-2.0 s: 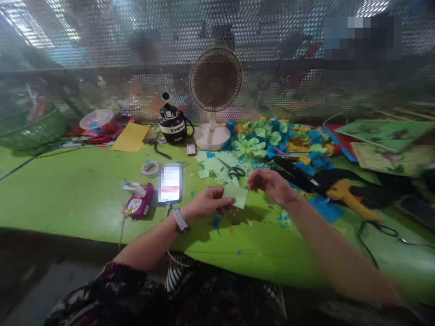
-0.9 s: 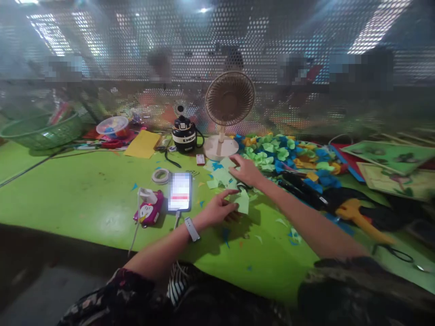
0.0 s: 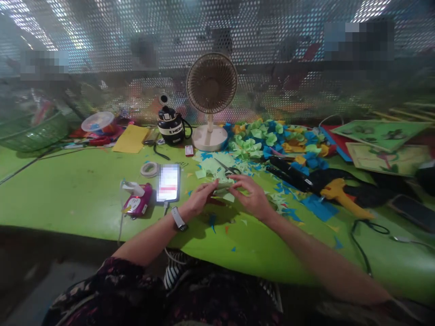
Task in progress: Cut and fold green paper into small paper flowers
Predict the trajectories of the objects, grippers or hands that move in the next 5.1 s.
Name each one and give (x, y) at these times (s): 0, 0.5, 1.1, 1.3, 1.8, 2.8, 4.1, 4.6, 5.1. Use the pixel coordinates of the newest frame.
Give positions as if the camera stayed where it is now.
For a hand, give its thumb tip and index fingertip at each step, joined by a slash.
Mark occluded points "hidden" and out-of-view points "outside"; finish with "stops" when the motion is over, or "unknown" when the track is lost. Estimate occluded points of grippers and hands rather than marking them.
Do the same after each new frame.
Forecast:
light green paper square: (226, 193) (227, 196) (226, 197) (227, 199) (224, 200) (224, 184) (227, 185) (204, 179) (202, 189)
small light green paper piece: (224, 184) (226, 186) (226, 187) (225, 188) (227, 184) (250, 194) stops
left hand: (220, 180)/(226, 188) (229, 192)/(228, 194) (228, 191)/(224, 195) (229, 193)/(224, 197) (228, 192)/(221, 198) (222, 185)/(220, 171) (223, 186)/(216, 187) (203, 177)/(202, 171) (204, 177)/(199, 173)
right hand: (230, 188)/(230, 190) (229, 188)/(231, 190) (229, 185)/(233, 184) (229, 186)/(232, 189) (226, 189)/(236, 195) (255, 189)/(263, 189) (237, 182)/(238, 187) (242, 170)/(243, 176) (230, 160)/(226, 162)

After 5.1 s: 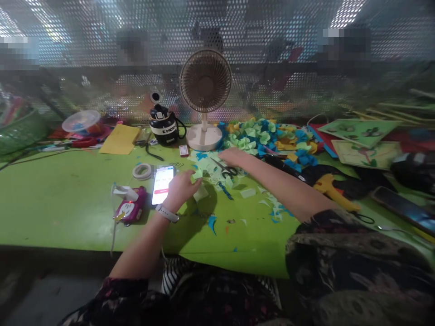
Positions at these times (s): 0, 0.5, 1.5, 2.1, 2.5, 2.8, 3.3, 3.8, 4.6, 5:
light green paper square: (200, 191) (202, 190) (219, 184) (221, 187) (222, 189) (224, 189) (228, 189) (226, 187) (224, 193) (225, 191)
left hand: (202, 179)/(196, 175) (206, 180)/(202, 179) (225, 195)/(223, 185) (226, 192)/(222, 192) (226, 192)/(222, 192) (226, 191)/(223, 195) (225, 188)/(219, 196) (220, 192)/(217, 194) (222, 189)/(216, 195) (228, 197)/(224, 202)
right hand: (226, 160)/(222, 162) (224, 159)/(224, 159) (229, 194)/(230, 195) (228, 193)/(231, 191) (228, 192)/(234, 189) (229, 192)/(235, 201) (225, 199)/(228, 203) (229, 199)/(233, 202) (235, 200)/(224, 198) (231, 195)/(232, 197)

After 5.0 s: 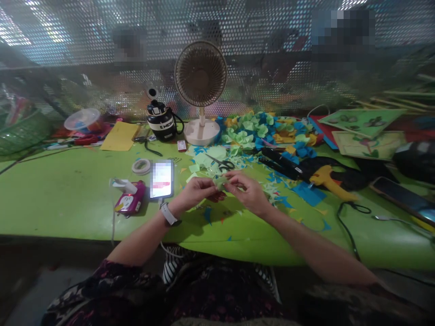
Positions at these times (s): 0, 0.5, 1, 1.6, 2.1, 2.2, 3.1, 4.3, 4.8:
black-handled scissors: (223, 164) (223, 164) (223, 164) (223, 164) (223, 164) (223, 164) (223, 164) (236, 160) (224, 178)
light green paper square: (220, 182) (222, 187) (222, 188) (221, 188) (222, 181) (222, 180) (206, 167) (207, 168) (209, 170)
left hand: (222, 188)/(219, 193) (223, 194)/(222, 197) (225, 192)/(223, 199) (226, 192)/(222, 200) (223, 190)/(218, 198) (223, 187)/(217, 195) (209, 165)/(202, 172) (212, 169)/(206, 173) (214, 173)/(207, 179)
right hand: (225, 186)/(226, 188) (223, 186)/(229, 189) (223, 186)/(229, 190) (223, 187)/(234, 196) (223, 187)/(228, 193) (223, 187)/(228, 192) (230, 162)/(231, 164) (233, 165)/(237, 162) (223, 188)/(230, 184)

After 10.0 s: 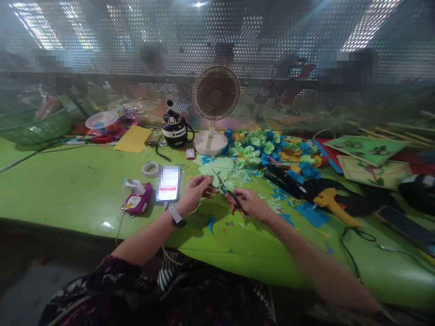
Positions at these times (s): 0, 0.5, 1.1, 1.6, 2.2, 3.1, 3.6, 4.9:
black-handled scissors: (228, 191) (228, 190) (244, 179) (245, 179) (249, 182) stops
light green paper square: (215, 180) (216, 180) (214, 182) (216, 182) (218, 183) (226, 208) stops
small light green paper piece: hidden hidden (249, 198) (249, 198) (249, 198) (249, 198) (237, 196) (227, 194)
left hand: (214, 177)/(211, 182) (215, 177)/(211, 182) (211, 173)/(211, 179) (218, 184)/(218, 176) (221, 188)/(222, 182) (223, 210)/(211, 211) (231, 200)/(231, 196) (227, 196)/(223, 197)
right hand: (224, 198)/(232, 203) (224, 197)/(233, 203) (245, 185)/(251, 186) (247, 184)/(252, 184) (221, 195)/(222, 197) (256, 196)/(249, 192) (237, 193)/(238, 194) (229, 192)/(228, 192)

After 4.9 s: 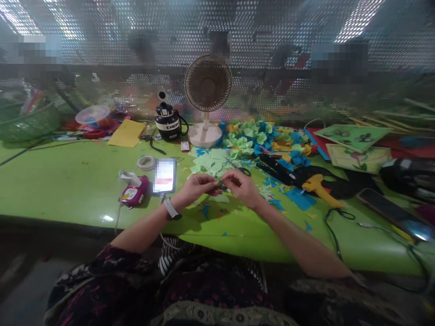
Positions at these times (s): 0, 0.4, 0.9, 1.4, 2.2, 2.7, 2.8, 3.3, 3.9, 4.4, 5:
black-handled scissors: (240, 169) (240, 169) (240, 169) (240, 169) (240, 169) (238, 170) (241, 172) (245, 169) (226, 181) stops
small light green paper piece: (220, 182) (221, 184) (222, 183) (221, 185) (221, 185) (217, 179) (216, 178) (213, 170) stops
left hand: (220, 184)/(217, 185) (222, 187)/(221, 187) (222, 185)/(221, 186) (222, 186)/(219, 189) (221, 185)/(216, 188) (220, 179)/(215, 183) (219, 179)/(214, 181) (213, 171)/(208, 173) (211, 170)/(206, 173) stops
right hand: (222, 180)/(222, 181) (222, 181)/(222, 181) (223, 182)/(222, 182) (222, 182)/(228, 189) (220, 186)/(227, 193) (242, 177)/(245, 174) (244, 180)/(247, 177) (241, 175)/(250, 173) (221, 191)/(227, 188) stops

